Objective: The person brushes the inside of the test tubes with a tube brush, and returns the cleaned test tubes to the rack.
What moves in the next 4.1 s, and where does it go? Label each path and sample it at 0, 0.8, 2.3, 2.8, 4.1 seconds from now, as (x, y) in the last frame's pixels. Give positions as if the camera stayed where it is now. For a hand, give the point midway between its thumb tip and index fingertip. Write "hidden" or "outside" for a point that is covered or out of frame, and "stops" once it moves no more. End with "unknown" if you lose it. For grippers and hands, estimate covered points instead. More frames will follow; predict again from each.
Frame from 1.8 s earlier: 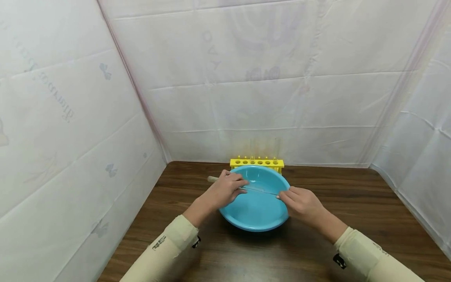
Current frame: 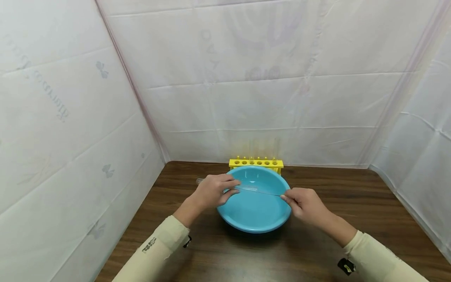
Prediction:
wire tube brush: (250, 190) (253, 188) (258, 190) stops
clear glass test tube: (226, 186) (223, 184) (215, 181) (214, 181) (211, 176)
left hand: (234, 190) (230, 186) (223, 182) (222, 184) (220, 179)
right hand: (278, 203) (283, 200) (289, 203) (288, 200) (292, 202)

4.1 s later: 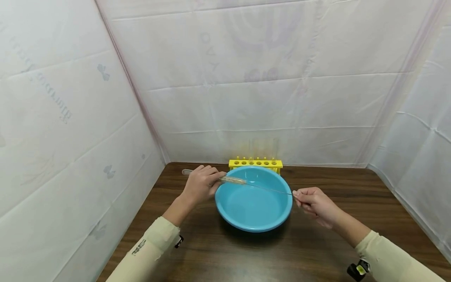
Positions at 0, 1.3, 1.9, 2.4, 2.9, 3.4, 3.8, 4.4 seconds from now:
wire tube brush: (259, 186) (259, 190) (259, 191) (259, 193) (255, 187) (252, 186) (249, 189) (246, 185)
clear glass test tube: (211, 176) (214, 185) (215, 175) (217, 181) (219, 179) (222, 177) (225, 182) (227, 180)
left hand: (220, 178) (221, 189) (225, 179) (226, 186) (227, 183) (230, 180) (233, 186) (237, 184)
right hand: (291, 200) (293, 198) (289, 209) (290, 203) (283, 204) (279, 203) (278, 203) (271, 203)

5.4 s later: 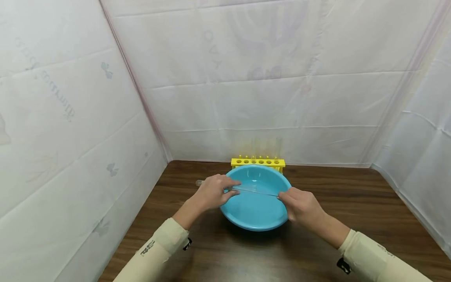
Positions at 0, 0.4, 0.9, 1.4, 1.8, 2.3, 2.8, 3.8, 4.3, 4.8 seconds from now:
wire tube brush: (247, 190) (251, 192) (252, 186) (255, 188) (258, 189) (257, 189) (259, 188) (262, 186) (268, 184) (269, 187)
clear glass test tube: (225, 187) (228, 189) (228, 180) (226, 182) (226, 185) (222, 183) (219, 181) (216, 178) (214, 176) (210, 182)
left hand: (235, 189) (237, 193) (236, 184) (234, 185) (233, 190) (229, 187) (226, 183) (225, 181) (222, 178) (218, 185)
right hand: (273, 200) (280, 200) (282, 200) (284, 200) (291, 198) (286, 201) (289, 201) (294, 199) (304, 197) (303, 194)

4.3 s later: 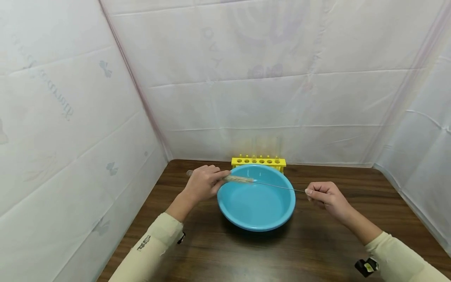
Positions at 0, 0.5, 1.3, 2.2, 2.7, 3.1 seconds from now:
wire tube brush: (268, 184) (270, 187) (290, 190) (268, 192) stops
clear glass test tube: (214, 175) (210, 182) (194, 183) (205, 177) (228, 165) (245, 149)
left hand: (222, 177) (218, 185) (202, 183) (213, 178) (232, 164) (249, 149)
right hand: (305, 198) (304, 194) (316, 200) (281, 195) stops

